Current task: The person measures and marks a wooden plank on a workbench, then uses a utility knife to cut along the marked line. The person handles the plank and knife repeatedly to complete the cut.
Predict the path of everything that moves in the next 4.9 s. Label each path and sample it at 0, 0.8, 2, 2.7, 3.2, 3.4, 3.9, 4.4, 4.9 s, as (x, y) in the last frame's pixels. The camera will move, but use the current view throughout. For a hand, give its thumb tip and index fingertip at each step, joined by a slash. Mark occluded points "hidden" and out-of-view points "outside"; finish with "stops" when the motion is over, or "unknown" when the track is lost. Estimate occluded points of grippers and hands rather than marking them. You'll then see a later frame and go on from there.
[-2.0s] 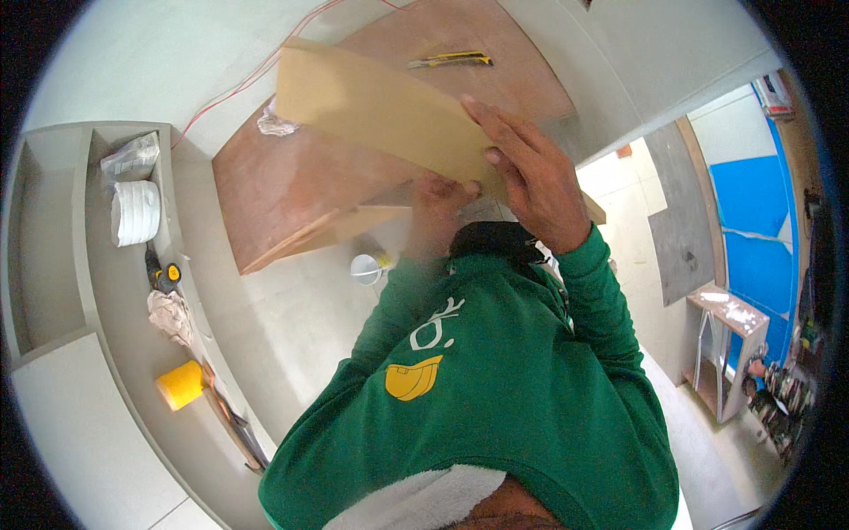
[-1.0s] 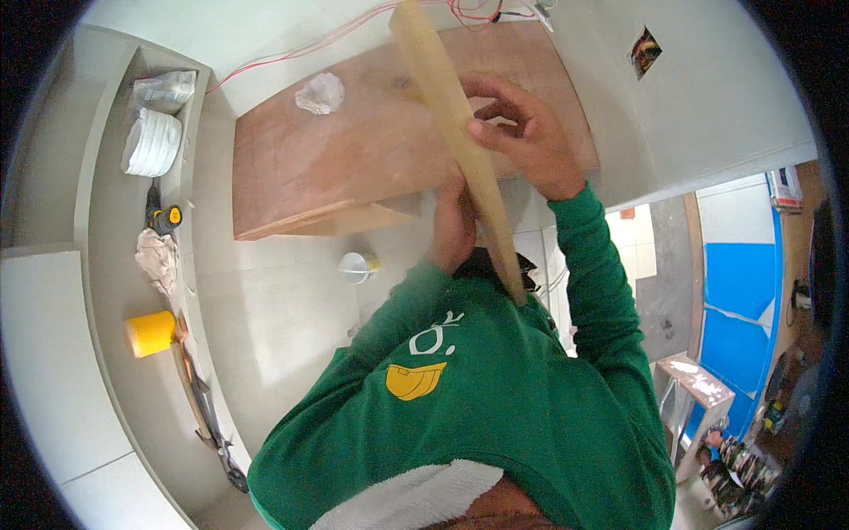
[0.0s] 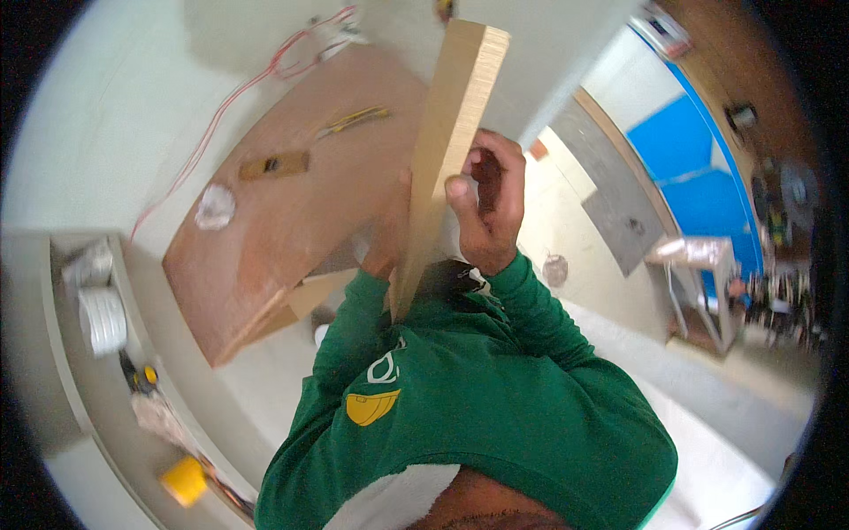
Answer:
light wooden plank: (438, 159) (499, 221) (505, 264) (517, 275) (525, 275) (530, 290) (538, 292) (524, 258) (408, 147)
left hand: (419, 181)/(433, 176) (486, 198)/(485, 234) (492, 227)/(487, 263) (502, 238)/(493, 267) (513, 244)/(498, 272) (515, 256)/(499, 276) (513, 275)/(503, 272) (511, 223)/(501, 247) (416, 147)/(421, 150)
right hand: (453, 181)/(473, 137) (572, 222)/(557, 211) (591, 283)/(564, 276) (626, 299)/(589, 290) (620, 297)/(604, 294) (676, 322)/(631, 311) (673, 328)/(681, 315) (693, 284)/(680, 262) (383, 215)/(401, 212)

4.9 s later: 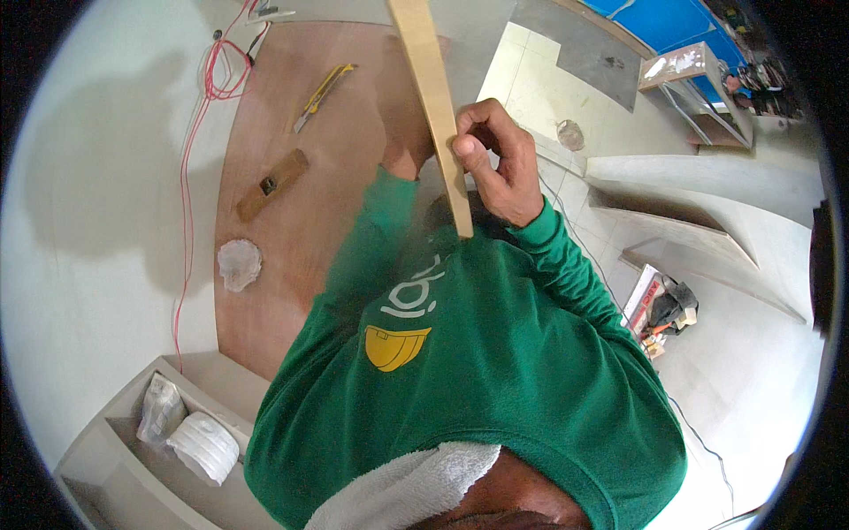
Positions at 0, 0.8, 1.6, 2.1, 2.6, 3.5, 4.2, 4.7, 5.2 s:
light wooden plank: (427, 66) (332, 99) (291, 174) (291, 194) (334, 257) (369, 264) (353, 277) (362, 286) (351, 297)
yellow and black utility knife: (322, 93) (322, 93) (322, 93) (322, 93) (322, 93) (317, 98) (285, 257) (302, 324) (311, 321)
left hand: (432, 64)/(432, 68) (287, 91)/(312, 80) (265, 162)/(274, 137) (298, 171)/(294, 153) (313, 293)/(310, 293) (360, 303)/(370, 293) (332, 322)/(324, 340) (338, 302)/(326, 329) (344, 296)/(323, 327)
right hand: (453, 142)/(463, 132) (442, 171)/(448, 170) (430, 174)/(445, 104) (394, 76)/(367, 82) (246, 303)/(248, 295) (342, 82)/(321, 79) (314, 242)/(296, 238) (319, 316)/(309, 313) (328, 314)/(321, 307)

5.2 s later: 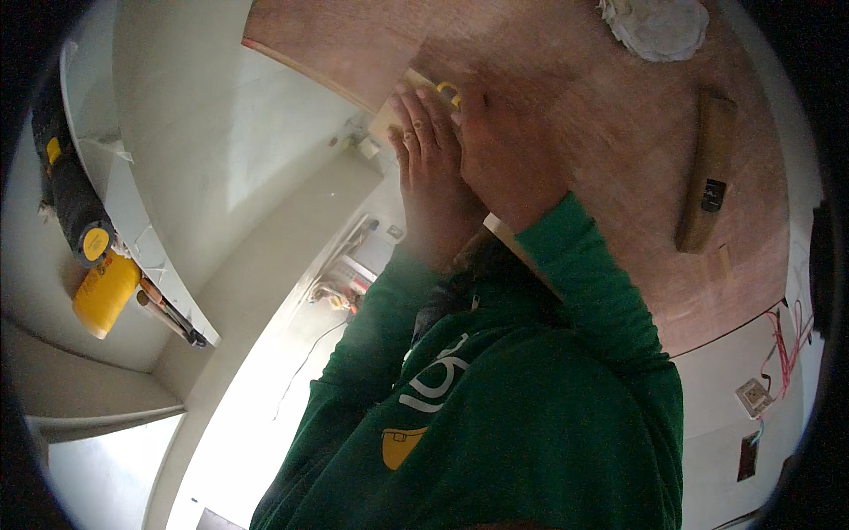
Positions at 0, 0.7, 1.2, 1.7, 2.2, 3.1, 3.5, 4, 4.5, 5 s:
light wooden plank: (480, 192) (478, 193) (477, 190) (485, 182) (502, 190) (517, 213) (530, 214) (529, 221) (520, 207) (484, 197)
yellow and black utility knife: (454, 98) (446, 98) (465, 113) (505, 154) (552, 202) (592, 258) (617, 291) (630, 312) (624, 264) (443, 88)
left hand: (481, 154)/(430, 91) (490, 157)/(432, 92) (489, 161)/(426, 93) (509, 171)/(421, 90) (503, 175)/(433, 103) (557, 243)/(533, 215) (561, 239)/(532, 212) (553, 238)/(530, 208) (522, 202)/(470, 143) (499, 167)/(442, 102)
right hand: (456, 119)/(473, 102) (450, 120)/(465, 107) (474, 135)/(480, 111) (513, 181)/(517, 150) (555, 225)/(563, 203) (590, 278)/(602, 256) (615, 312)/(627, 294) (628, 330)/(640, 313) (618, 286)/(629, 261) (453, 115)/(456, 89)

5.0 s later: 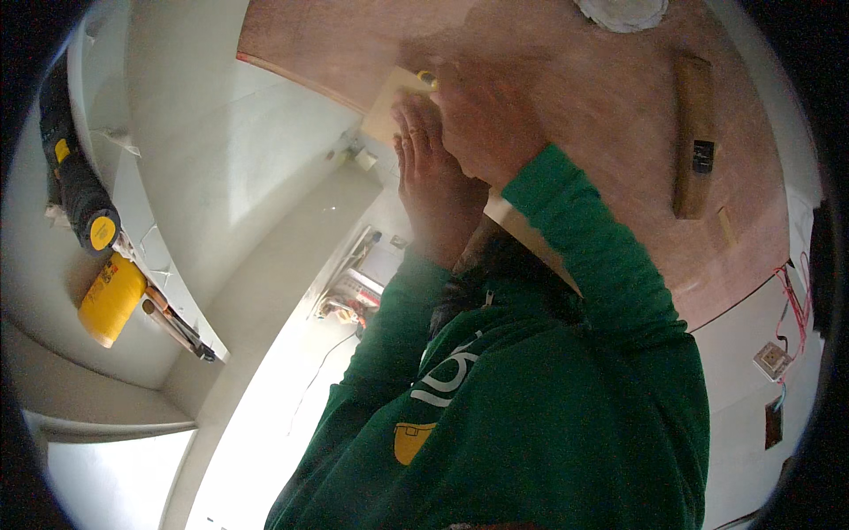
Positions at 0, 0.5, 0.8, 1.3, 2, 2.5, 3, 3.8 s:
light wooden plank: (480, 183) (482, 180) (483, 177) (506, 188) (516, 196) (512, 189) (482, 177) (483, 175)
yellow and black utility knife: (431, 81) (442, 89) (484, 119) (574, 208) (631, 280) (656, 292) (452, 89) (463, 104)
left hand: (492, 153)/(431, 95) (483, 153)/(433, 98) (488, 156)/(425, 100) (493, 168)/(414, 97) (479, 160)/(407, 89) (482, 161)/(409, 95) (478, 154)/(423, 101) (490, 155)/(429, 98)
right hand: (443, 107)/(443, 83) (455, 116)/(457, 94) (490, 142)/(491, 113) (577, 226)/(584, 200) (632, 299)/(643, 284) (650, 307)/(660, 287) (461, 114)/(470, 92) (468, 128)/(464, 100)

